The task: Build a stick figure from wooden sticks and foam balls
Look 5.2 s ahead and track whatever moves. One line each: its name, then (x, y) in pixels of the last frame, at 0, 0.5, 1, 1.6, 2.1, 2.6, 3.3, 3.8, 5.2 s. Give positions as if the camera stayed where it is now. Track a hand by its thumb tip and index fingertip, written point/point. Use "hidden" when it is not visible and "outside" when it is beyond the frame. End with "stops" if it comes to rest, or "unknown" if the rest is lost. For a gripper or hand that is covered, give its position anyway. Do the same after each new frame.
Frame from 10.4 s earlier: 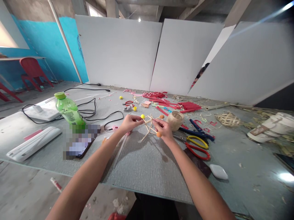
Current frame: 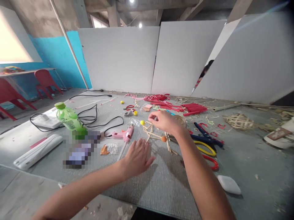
left hand: (156, 157)/(150, 144) (158, 152)/(155, 136) stops

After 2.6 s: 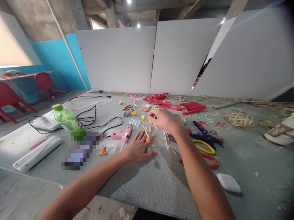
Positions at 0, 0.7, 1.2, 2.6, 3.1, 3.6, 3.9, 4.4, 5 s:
wooden stick figure with foam balls: (148, 126) (147, 126) (148, 126) (146, 128) (145, 128) (144, 129) (147, 118) (149, 123) (152, 117)
right hand: (151, 117)/(149, 120) (150, 117)/(149, 120) (150, 117)/(149, 120) (149, 117)/(147, 117) (150, 116)/(150, 116) (138, 121)/(139, 117) (149, 111)/(150, 113) (151, 116)/(151, 118) (155, 109)/(155, 111)

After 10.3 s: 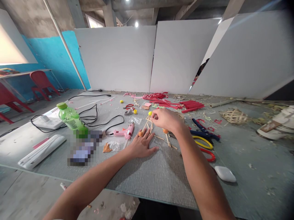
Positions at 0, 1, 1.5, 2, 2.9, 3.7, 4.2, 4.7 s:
wooden stick figure with foam balls: (151, 123) (151, 126) (151, 127) (152, 131) (155, 129) (151, 123) (153, 125) hidden
right hand: (153, 119)/(153, 120) (154, 116)/(152, 119) (151, 117)/(152, 118) (151, 119)/(152, 118) (159, 136)/(159, 132) (155, 117)/(152, 118) (154, 118)/(157, 122) unknown

